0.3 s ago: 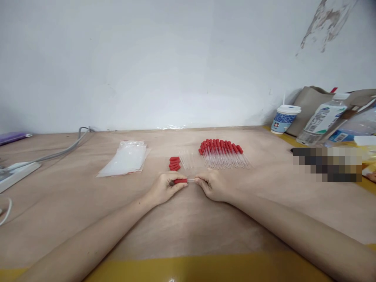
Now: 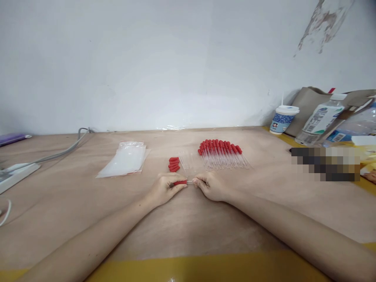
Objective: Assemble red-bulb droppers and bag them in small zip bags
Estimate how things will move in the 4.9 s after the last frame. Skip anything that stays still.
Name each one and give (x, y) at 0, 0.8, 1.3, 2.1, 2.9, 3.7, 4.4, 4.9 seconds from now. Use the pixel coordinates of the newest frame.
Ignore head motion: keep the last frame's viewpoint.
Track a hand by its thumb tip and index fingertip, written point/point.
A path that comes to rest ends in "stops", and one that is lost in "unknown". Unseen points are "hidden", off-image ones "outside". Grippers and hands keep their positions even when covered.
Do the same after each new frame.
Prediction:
red rubber bulb: (181, 183) (196, 151) stops
clear dropper tube: (194, 182) (200, 159) (199, 160) hidden (200, 161) stops
red rubber bulb: (175, 169) (175, 169) (175, 169) (175, 168) (180, 176) (182, 176) (184, 177) (185, 179)
clear dropper tube: hidden (189, 161) (189, 161) (191, 161) (197, 174) (195, 178) stops
left hand: (187, 185)/(189, 183) (175, 174)/(173, 168) (174, 172)/(172, 170) (173, 171)/(172, 171) (182, 178)/(182, 177) (184, 178)/(186, 178) (187, 181)/(190, 175) (185, 181)/(190, 177)
right hand: (195, 180)/(199, 190) (200, 156)/(203, 162) (198, 157)/(202, 159) (194, 162)/(197, 164) (204, 179)/(199, 179) (199, 181)/(196, 184) (203, 178)/(200, 178) (204, 178)/(200, 180)

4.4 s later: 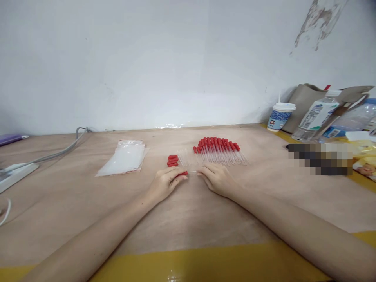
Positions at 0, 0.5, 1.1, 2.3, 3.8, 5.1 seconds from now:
red rubber bulb: (183, 174) (184, 175) (184, 178) (184, 178) (198, 148) (197, 147)
clear dropper tube: (196, 172) (196, 174) (197, 177) (197, 177) (200, 157) (200, 157)
red rubber bulb: (173, 164) (173, 164) (173, 164) (173, 164) (173, 166) (181, 170)
clear dropper tube: hidden hidden hidden (187, 159) (187, 159) (199, 170)
left hand: (185, 178)/(189, 172) (184, 178)/(188, 174) (186, 180)/(189, 177) (187, 181)/(188, 177) (173, 169)/(174, 163) (181, 173)/(185, 169)
right hand: (201, 175)/(198, 175) (203, 175)/(199, 177) (198, 177)/(197, 179) (199, 177)/(196, 179) (199, 153)/(202, 156) (210, 172)/(203, 170)

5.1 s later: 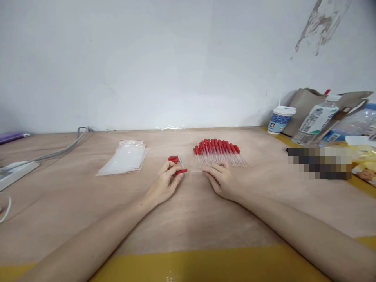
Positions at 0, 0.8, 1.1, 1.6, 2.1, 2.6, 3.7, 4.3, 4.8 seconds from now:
red rubber bulb: (182, 171) (183, 174) (186, 179) (185, 180) (183, 179) (184, 180) (197, 149) hidden hidden
clear dropper tube: (199, 172) (195, 177) (197, 180) (197, 179) (197, 179) (196, 180) (199, 158) hidden hidden
left hand: (181, 173)/(185, 170) (184, 177)/(188, 175) (186, 181)/(189, 180) (188, 182)/(190, 180) (187, 181)/(188, 179) (188, 184)/(190, 180) (172, 170)/(171, 164) (172, 166)/(173, 162) (171, 166)/(172, 163)
right hand: (210, 173)/(203, 171) (200, 181)/(198, 182) (201, 181)/(198, 183) (203, 178)/(201, 181) (202, 178)/(200, 181) (199, 180)/(199, 185) (200, 152)/(203, 158) (187, 158)/(190, 159) (186, 158)/(190, 159)

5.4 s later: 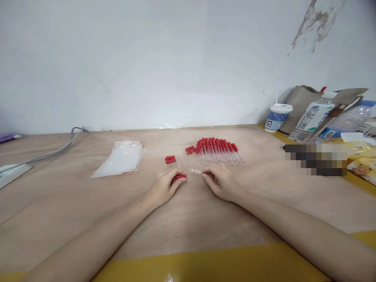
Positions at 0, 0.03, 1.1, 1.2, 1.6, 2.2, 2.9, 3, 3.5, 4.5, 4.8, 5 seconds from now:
red rubber bulb: (180, 176) (180, 176) (182, 179) (182, 177) (182, 179) (183, 182) (209, 157) (205, 153) (196, 151) hidden hidden hidden
clear dropper tube: (198, 172) (198, 173) (195, 179) (195, 177) (196, 178) (197, 181) hidden hidden hidden hidden hidden hidden
clear dropper tube: hidden hidden hidden hidden hidden hidden hidden hidden hidden (193, 174) (200, 177) (201, 176)
left hand: (185, 179)/(185, 177) (184, 178)/(185, 177) (186, 182)/(187, 180) (186, 181)/(187, 178) (185, 180)/(187, 179) (187, 184)/(189, 182) (173, 168)/(173, 163) (173, 168)/(174, 163) (170, 166)/(171, 164) (172, 166)/(176, 166) (171, 166)/(173, 162) (169, 166)/(173, 162)
right hand: (206, 176)/(203, 176) (205, 177)/(203, 177) (202, 178)/(201, 181) (202, 178)/(200, 180) (202, 178)/(200, 181) (198, 181)/(197, 185) (204, 159)/(207, 166) (201, 154)/(204, 160) (194, 154)/(198, 157) (200, 180)/(204, 181) (203, 178)/(208, 173) (203, 176)/(207, 177)

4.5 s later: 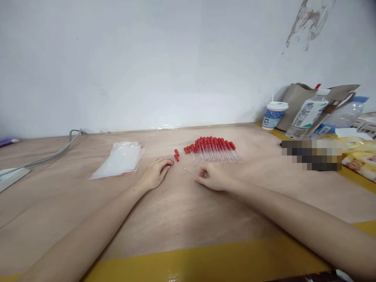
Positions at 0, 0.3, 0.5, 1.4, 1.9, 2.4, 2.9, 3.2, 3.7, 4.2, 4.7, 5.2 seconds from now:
red rubber bulb: (168, 164) (167, 165) (167, 163) (182, 177) (183, 184) (179, 177) (178, 179) (179, 180) (180, 175) (195, 148) hidden hidden
clear dropper tube: (191, 172) (198, 176) (199, 174) (193, 177) (194, 181) (193, 176) (192, 179) (191, 179) (192, 178) (198, 156) hidden hidden
left hand: (170, 166)/(174, 165) (169, 165)/(171, 162) (167, 165)/(171, 161) (183, 178)/(184, 183) (186, 184)/(188, 188) (183, 179)/(184, 177) (183, 182)/(185, 179) (183, 182)/(186, 180) (179, 176)/(181, 170) (173, 173)/(173, 166) (173, 173)/(174, 166) (175, 160)/(180, 156)
right hand: (198, 178)/(202, 179) (201, 176)/(206, 172) (201, 174)/(205, 176) (197, 178)/(193, 180) (197, 181)/(194, 183) (201, 177)/(197, 177) (197, 179)/(194, 181) (194, 179)/(194, 183) (196, 179)/(195, 182) (196, 151)/(198, 157) (186, 155)/(190, 159) (189, 166)/(192, 168)

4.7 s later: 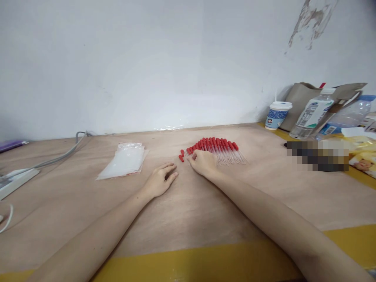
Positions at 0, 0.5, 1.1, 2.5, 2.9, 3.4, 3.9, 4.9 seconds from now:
red rubber bulb: (182, 158) (180, 158) (177, 158) (182, 180) (180, 177) (181, 182) (183, 178) (198, 144)
clear dropper tube: (189, 160) (188, 160) (197, 181) (194, 178) (193, 175) (194, 181) (195, 179) (200, 154)
left hand: (177, 173)/(177, 167) (179, 161)/(183, 156) (180, 160)/(179, 160) (187, 182)/(188, 183) (185, 180)/(186, 178) (187, 184)/(189, 183) (186, 181)/(187, 173) (182, 175)/(183, 168)
right hand: (189, 156)/(193, 160) (192, 166)/(195, 169) (200, 182)/(203, 181) (198, 176)/(196, 179) (200, 176)/(197, 178) (196, 179)/(195, 183) (196, 178)/(198, 182) (198, 147)/(202, 149)

